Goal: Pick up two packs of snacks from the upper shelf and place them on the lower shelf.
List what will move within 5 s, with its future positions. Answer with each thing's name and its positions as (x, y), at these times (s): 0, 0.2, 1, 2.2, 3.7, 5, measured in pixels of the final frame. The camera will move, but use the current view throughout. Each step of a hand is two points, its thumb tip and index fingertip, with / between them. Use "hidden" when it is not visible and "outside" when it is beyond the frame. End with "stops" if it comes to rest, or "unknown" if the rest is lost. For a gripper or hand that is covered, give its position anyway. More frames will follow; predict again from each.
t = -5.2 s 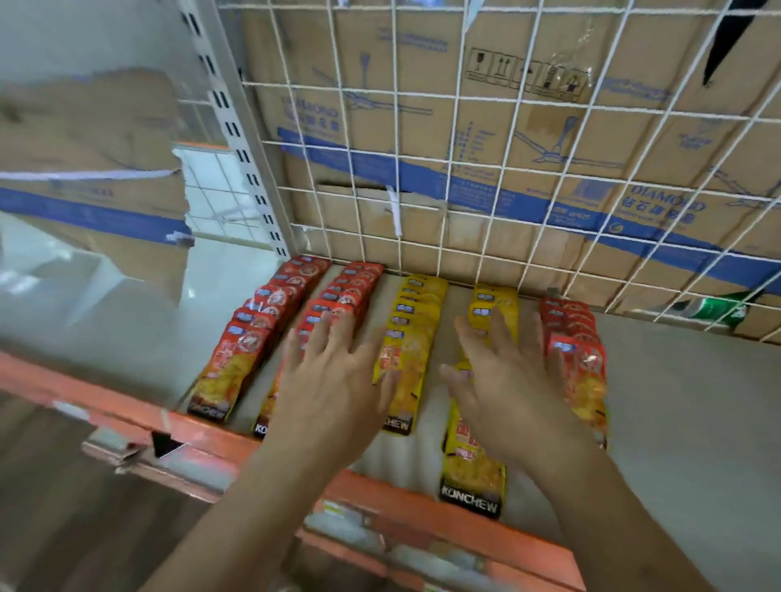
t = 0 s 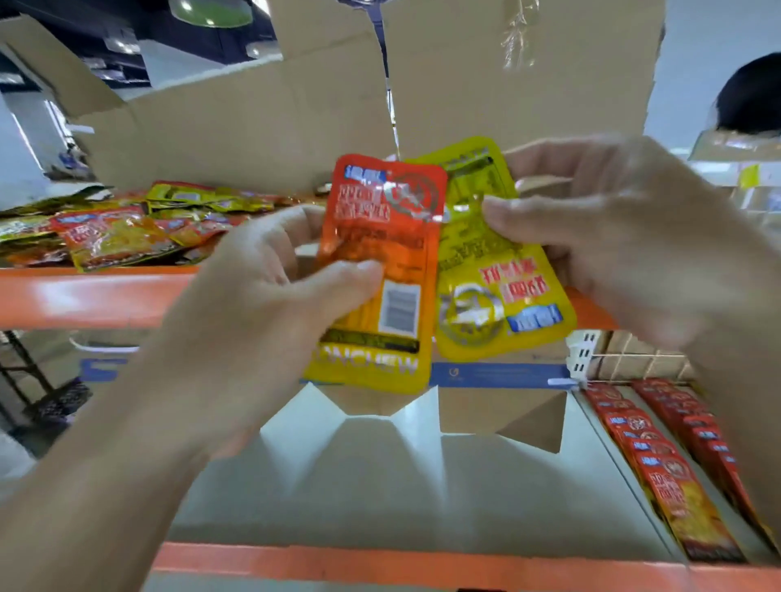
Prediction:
red-orange snack pack: hidden (434, 440) (448, 544) (691, 543) outside outside
yellow snack pack: (488, 250) (541, 438) (541, 551) (775, 576) outside outside
right hand: (463, 227)/(458, 204) (524, 398)/(493, 368) (551, 536)/(532, 524) outside/(765, 542) outside outside

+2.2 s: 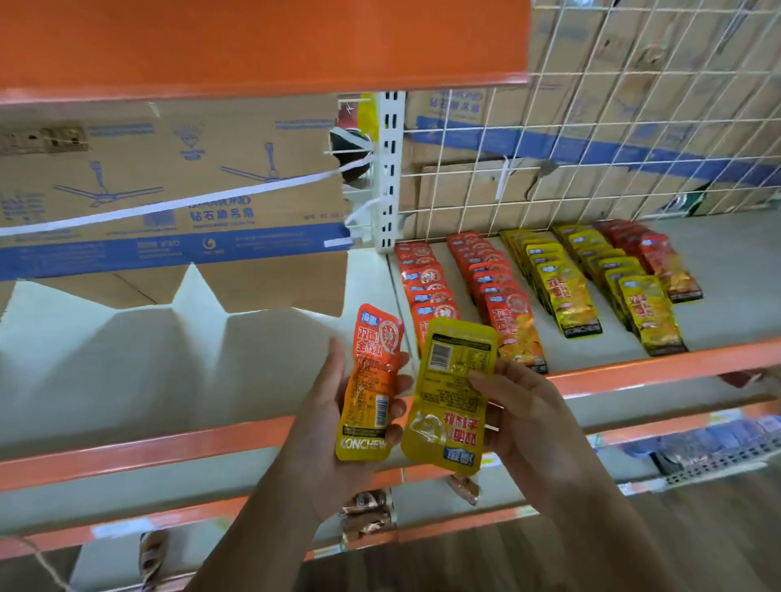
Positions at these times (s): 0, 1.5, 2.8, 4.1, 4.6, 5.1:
red-orange snack pack: (370, 385) (594, 284) (602, 273) (612, 273) (687, 276) (722, 265)
yellow snack pack: (450, 395) (592, 303) (606, 305) (579, 310) stops
left hand: (354, 339)/(419, 363) (592, 269)/(581, 286) (585, 257)/(592, 265) (598, 265)/(601, 270) (659, 276)/(657, 264) (704, 259)/(692, 255)
right hand: (466, 377)/(450, 369) (612, 307)/(597, 287) (608, 301)/(615, 290) (608, 280)/(604, 284) (677, 274)/(678, 264) (699, 259)/(706, 250)

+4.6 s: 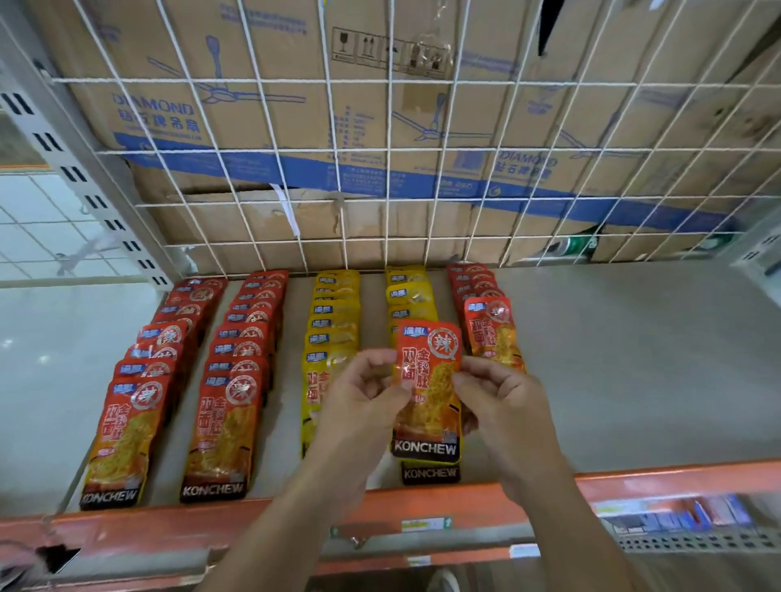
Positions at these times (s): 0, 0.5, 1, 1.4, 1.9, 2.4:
red-orange snack pack: (427, 391) (517, 367) (510, 366) (509, 368) (517, 370) (517, 370)
left hand: (409, 380)/(409, 362) (503, 352)/(501, 341) (509, 358)/(506, 358) (505, 356)/(501, 354) (474, 340)/(452, 294) (303, 421)/(256, 373)
right hand: (450, 374)/(448, 362) (516, 345)/(521, 335) (505, 354)/(509, 335) (506, 352)/(509, 335) (527, 347)/(529, 313) (389, 396)/(391, 328)

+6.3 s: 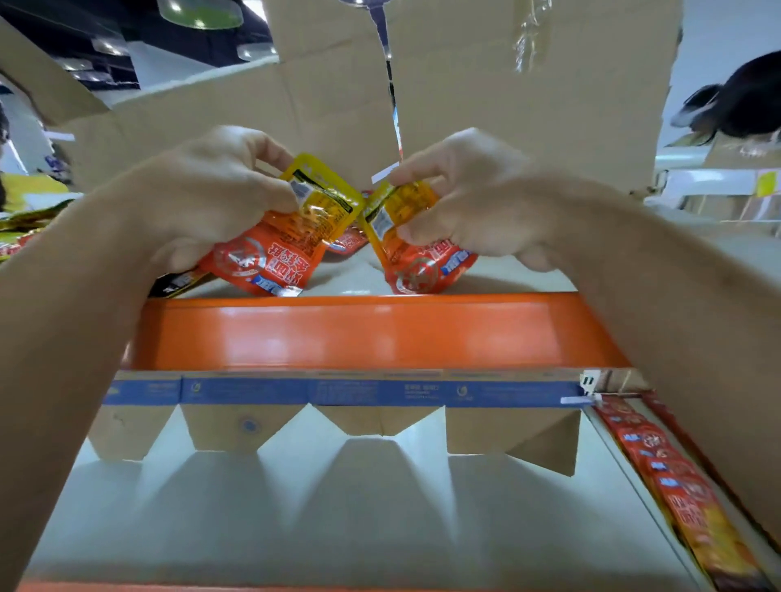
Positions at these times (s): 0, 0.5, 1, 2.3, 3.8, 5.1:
red-orange snack pack: (415, 238) (523, 375) outside outside outside outside

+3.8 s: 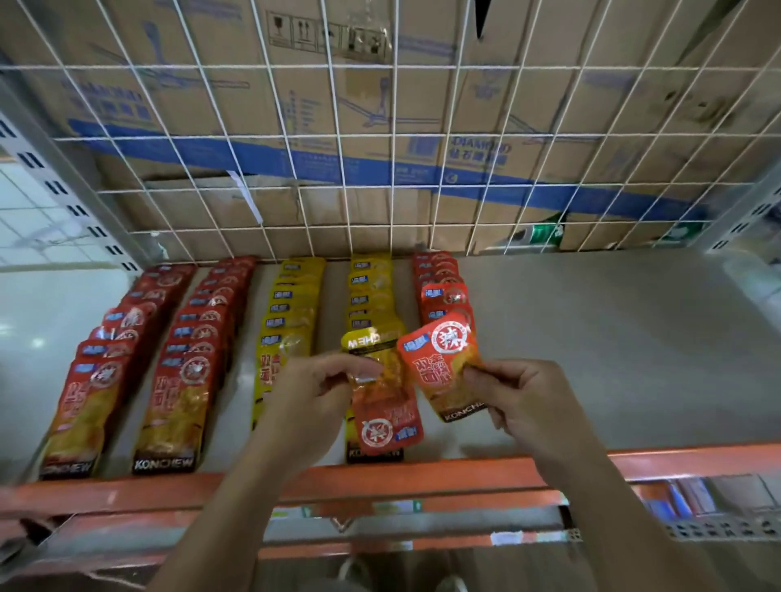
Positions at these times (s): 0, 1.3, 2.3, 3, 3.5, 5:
red-orange snack pack: (382, 391) (388, 382) (451, 380) (467, 391) (466, 396) (473, 411)
red-orange snack pack: (444, 366) (458, 375) (455, 336) stops
left hand: (344, 380)/(386, 371) (345, 380)/(389, 369) (417, 377)/(435, 364) (454, 383)/(449, 378) (444, 389)/(439, 393) (241, 468)/(208, 411)
right hand: (463, 372)/(456, 377) (465, 367)/(473, 369) (456, 384)/(442, 363) (479, 372)/(474, 356) (471, 378)/(473, 351) (315, 421)/(319, 347)

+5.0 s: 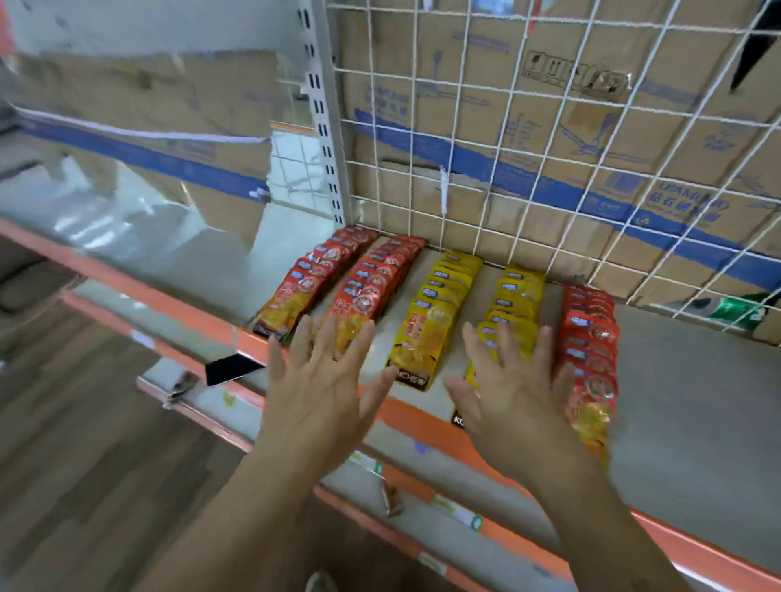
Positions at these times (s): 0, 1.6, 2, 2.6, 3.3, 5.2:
left hand: (394, 366)/(372, 327) outside outside outside outside outside
right hand: (447, 366)/(468, 315) outside outside outside outside outside

